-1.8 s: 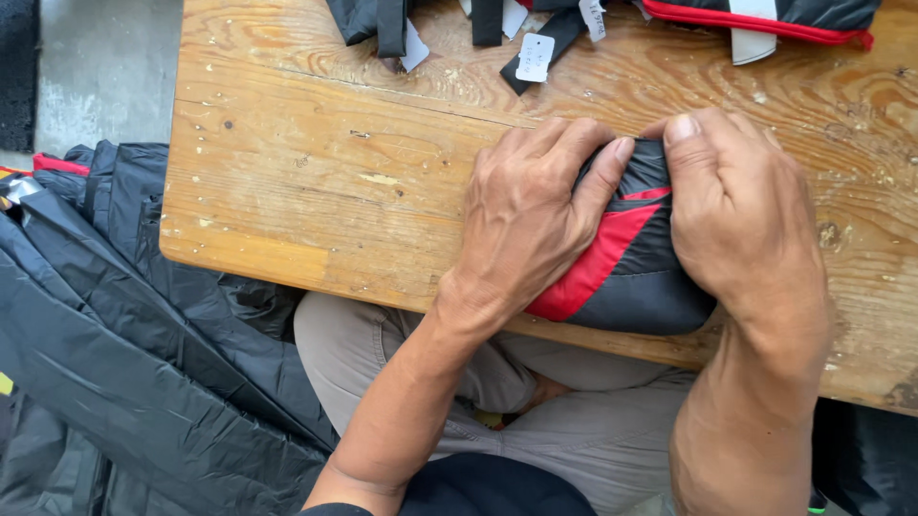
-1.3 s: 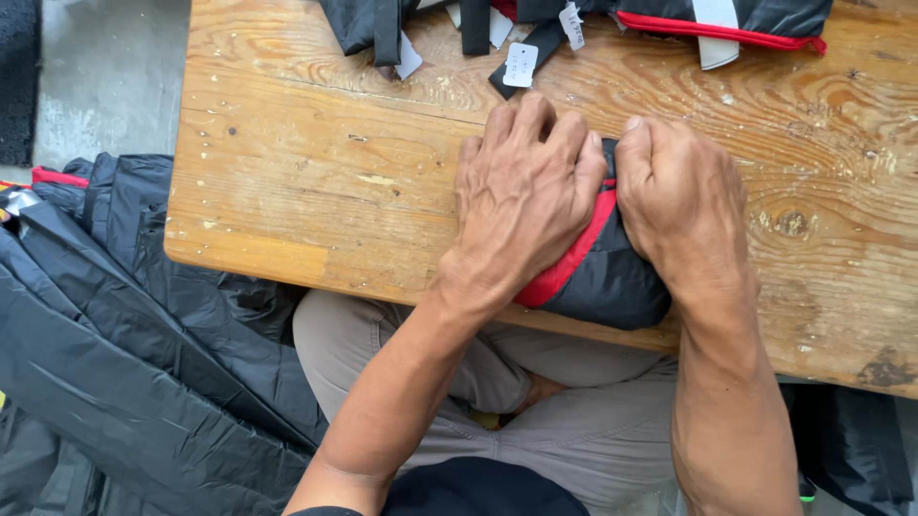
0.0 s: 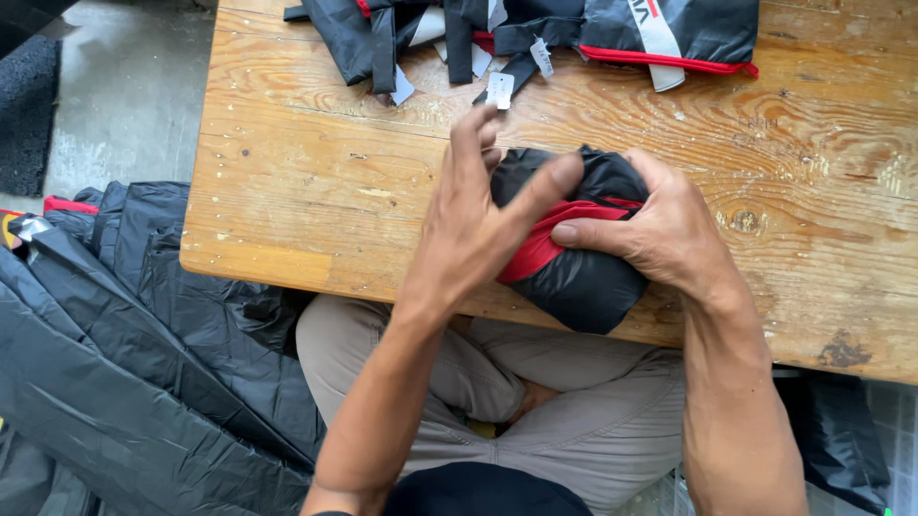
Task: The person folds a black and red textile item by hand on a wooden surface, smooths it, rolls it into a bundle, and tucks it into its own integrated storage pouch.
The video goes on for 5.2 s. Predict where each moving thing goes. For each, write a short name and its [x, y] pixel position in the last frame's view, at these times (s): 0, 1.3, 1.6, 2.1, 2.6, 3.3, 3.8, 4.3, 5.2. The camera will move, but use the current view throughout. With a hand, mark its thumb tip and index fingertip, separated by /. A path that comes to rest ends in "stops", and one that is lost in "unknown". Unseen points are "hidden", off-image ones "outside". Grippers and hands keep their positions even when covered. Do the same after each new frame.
rolled black and red raincoat: [571, 238] [606, 227] [606, 216] [598, 220] [599, 217] [617, 263] [603, 342] [618, 333] [618, 339]
black VISION pouch with red zipper: [671, 29] [671, 29] [671, 29] [671, 29] [671, 29] [681, 41] [607, 129] [574, 145] [527, 167]
left hand: [566, 178]/[499, 116] [615, 172]/[575, 201] [624, 139]/[603, 128] [618, 62]/[613, 68] [589, 94]/[629, 32] [614, 94]/[639, 69] [519, 194]/[541, 181] [524, 259]/[553, 242] [520, 292]/[550, 277]
right hand: [558, 241]/[585, 194] [618, 233]/[653, 176] [622, 204]/[663, 176] [620, 208]/[656, 178] [617, 213]/[657, 183] [654, 242]/[685, 209] [651, 312]/[663, 260] [666, 308]/[667, 255] [658, 327]/[661, 272]

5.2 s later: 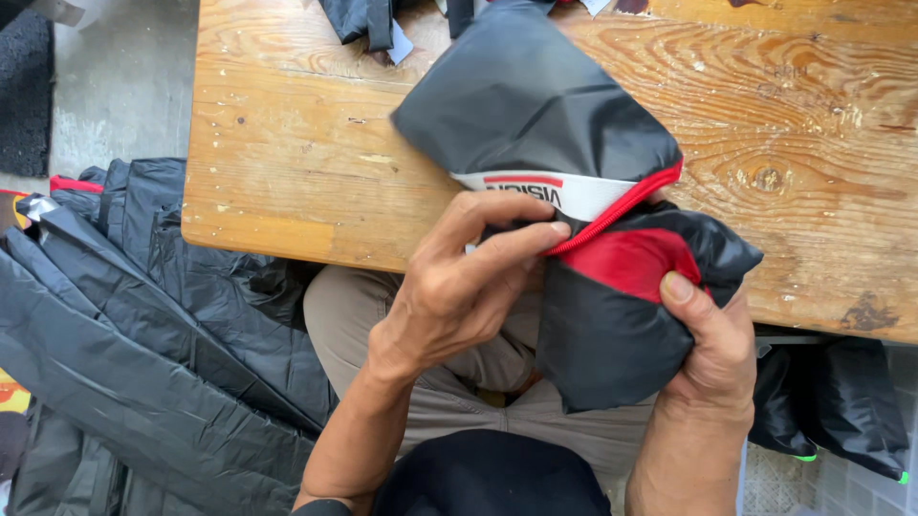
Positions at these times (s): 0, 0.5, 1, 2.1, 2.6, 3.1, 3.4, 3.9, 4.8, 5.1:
rolled black and red raincoat: [631, 304] [618, 298] [622, 294] [618, 307] [623, 293] [617, 296] [612, 304] [631, 300] [645, 295] [648, 312]
black VISION pouch with red zipper: [534, 118] [537, 122] [497, 131] [541, 114] [569, 116] [620, 105] [611, 115] [599, 133] [657, 127] [660, 139]
left hand: [528, 254]/[560, 237] [504, 241]/[560, 224] [500, 245]/[550, 229] [512, 236]/[541, 208] [515, 244]/[537, 249] [532, 227]/[499, 193] [544, 212]/[512, 184] [531, 273]/[513, 265] [594, 267]/[597, 188] [595, 274]/[590, 175]
right hand: [673, 290]/[677, 233] [641, 297]/[673, 242] [648, 291]/[679, 242] [665, 296]/[669, 215] [656, 280]/[690, 216] [662, 281]/[698, 226] [653, 290]/[682, 233] [660, 295]/[703, 246] [622, 275]/[718, 279] [640, 336]/[732, 316]

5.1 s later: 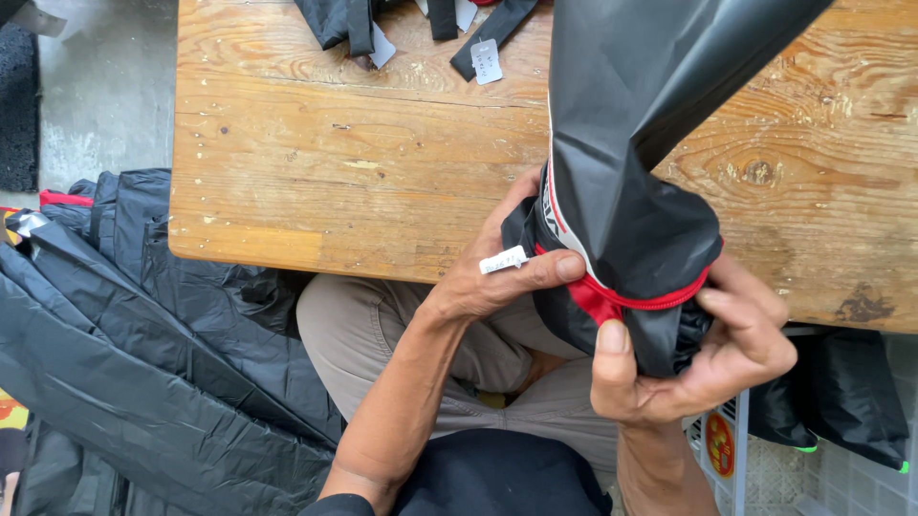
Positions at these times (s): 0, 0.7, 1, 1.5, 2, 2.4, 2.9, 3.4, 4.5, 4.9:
rolled black and red raincoat: [631, 308] [621, 291] [609, 296] [619, 282] [618, 274] [628, 285] [622, 277] [621, 276] [627, 279] [671, 254]
black VISION pouch with red zipper: [638, 132] [623, 120] [651, 134] [652, 118] [644, 117] [646, 123] [654, 132] [635, 134] [636, 125] [642, 106]
left hand: [577, 272]/[572, 170] [558, 252]/[559, 165] [573, 276]/[561, 161] [610, 260]/[552, 175] [617, 305]/[541, 172] [600, 236]/[544, 176] [613, 249]/[540, 171] [590, 267]/[533, 188] [555, 232]/[542, 188] [560, 236]/[491, 191]
right hand: [623, 333]/[714, 311] [597, 303]/[660, 301] [596, 294]/[660, 294] [657, 319]/[727, 295] [673, 252]/[704, 267] [667, 335]/[731, 256] [656, 284]/[719, 278] [648, 277]/[686, 267] [676, 254]/[737, 271] [638, 252]/[732, 259]

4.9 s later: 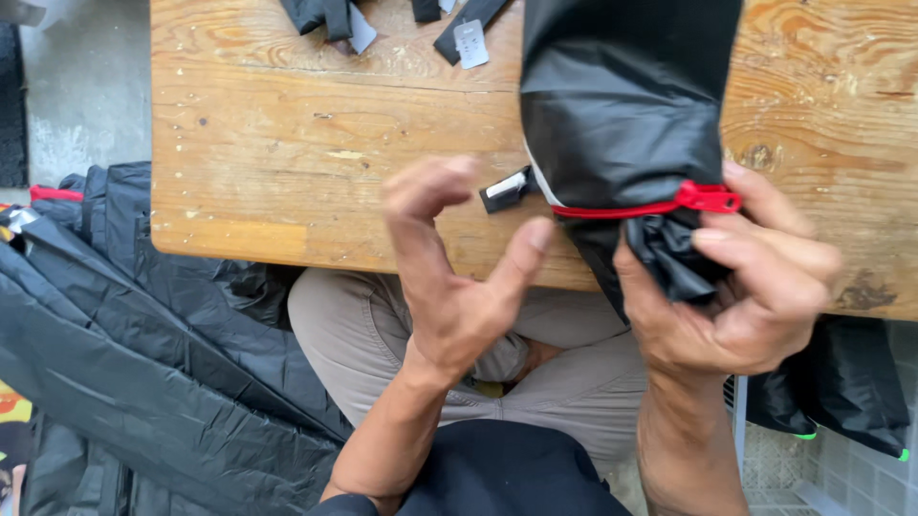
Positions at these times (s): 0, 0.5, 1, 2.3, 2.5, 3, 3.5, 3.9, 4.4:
rolled black and red raincoat: [657, 247] [600, 205] [592, 176] [581, 154] [582, 150] [600, 157] [617, 156] [597, 212] [611, 248]
black VISION pouch with red zipper: [625, 89] [491, 79] [482, 85] [487, 88] [483, 85] [475, 80] [431, 143] [408, 192] [400, 140]
left hand: [541, 230]/[466, 184] [526, 223]/[508, 177] [488, 215]/[479, 197] [482, 202]/[461, 198] [477, 201]/[454, 195] [503, 212]/[488, 193] [532, 314]/[553, 281] [499, 295]/[540, 141] [574, 273]/[631, 190]
right hand: [623, 245]/[720, 252] [565, 243]/[545, 212] [550, 206]/[531, 208] [494, 188]/[490, 195] [494, 188]/[486, 192] [605, 235]/[719, 173] [602, 244]/[698, 177] [584, 327]/[691, 232] [596, 289]/[672, 239]

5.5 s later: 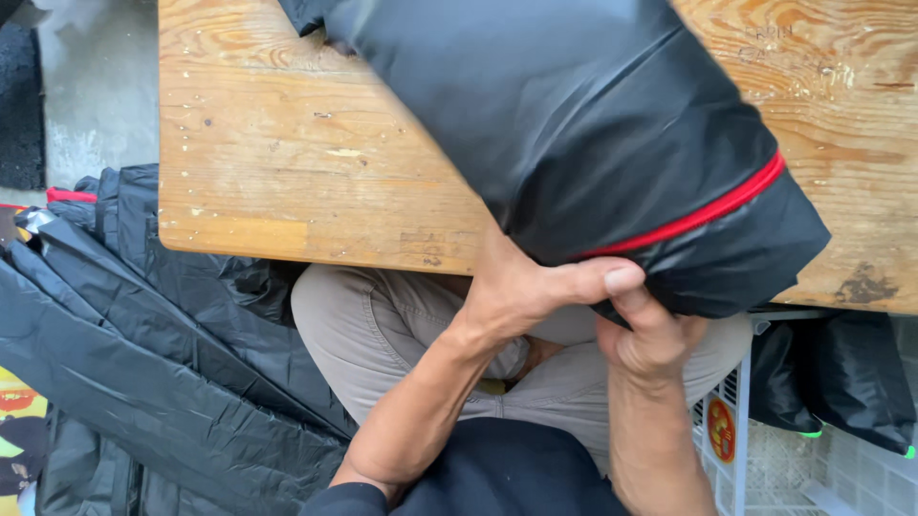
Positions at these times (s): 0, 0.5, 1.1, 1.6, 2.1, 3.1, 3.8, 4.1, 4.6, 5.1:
rolled black and red raincoat: [717, 247] [714, 230] [721, 228] [701, 238] [641, 234] [608, 225] [587, 219] [660, 221] [646, 257] [623, 251]
black VISION pouch with red zipper: [574, 100] [622, 82] [677, 81] [676, 95] [681, 83] [593, 91] [581, 89] [596, 97] [477, 122] [535, 114]
left hand: [629, 265]/[582, 168] [606, 229]/[596, 225] [611, 205]/[604, 191] [600, 218]/[595, 219] [601, 245]/[588, 186] [557, 217]/[533, 224] [529, 224]/[516, 215] [557, 193]/[492, 146] [542, 259]/[529, 179] [515, 249]/[462, 194]
right hand: [621, 281]/[699, 221] [628, 275]/[743, 220] [637, 265]/[770, 218] [623, 250]/[738, 234] [603, 237]/[706, 241] [555, 231]/[610, 192] [561, 218]/[574, 207] [530, 288]/[507, 277] [603, 296]/[674, 263] [616, 281]/[661, 262]

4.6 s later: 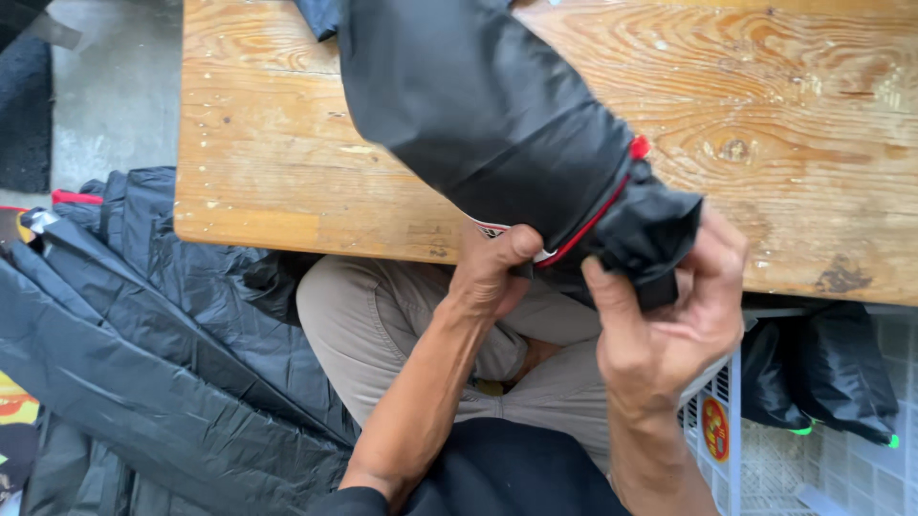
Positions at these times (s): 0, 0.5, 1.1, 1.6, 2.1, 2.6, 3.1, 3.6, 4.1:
rolled black and red raincoat: [638, 236] [618, 228] [611, 179] [616, 170] [621, 159] [590, 180] [589, 191] [584, 188] [576, 176]
black VISION pouch with red zipper: [485, 115] [538, 105] [563, 82] [574, 78] [565, 82] [551, 82] [554, 84] [565, 93] [565, 91]
left hand: [543, 242]/[529, 173] [521, 222]/[475, 170] [528, 208]/[537, 145] [511, 183]/[527, 147] [521, 191]/[523, 164] [501, 192]/[516, 160] [537, 210]/[534, 151] [519, 185]/[516, 162] [515, 177]/[521, 152]
right hand: [600, 268]/[664, 238] [612, 256]/[653, 235] [578, 214]/[575, 184] [567, 206]/[562, 168] [559, 175]/[583, 176] [565, 251]/[574, 204] [589, 239]/[631, 109] [552, 176]/[611, 136] [522, 194]/[613, 127]

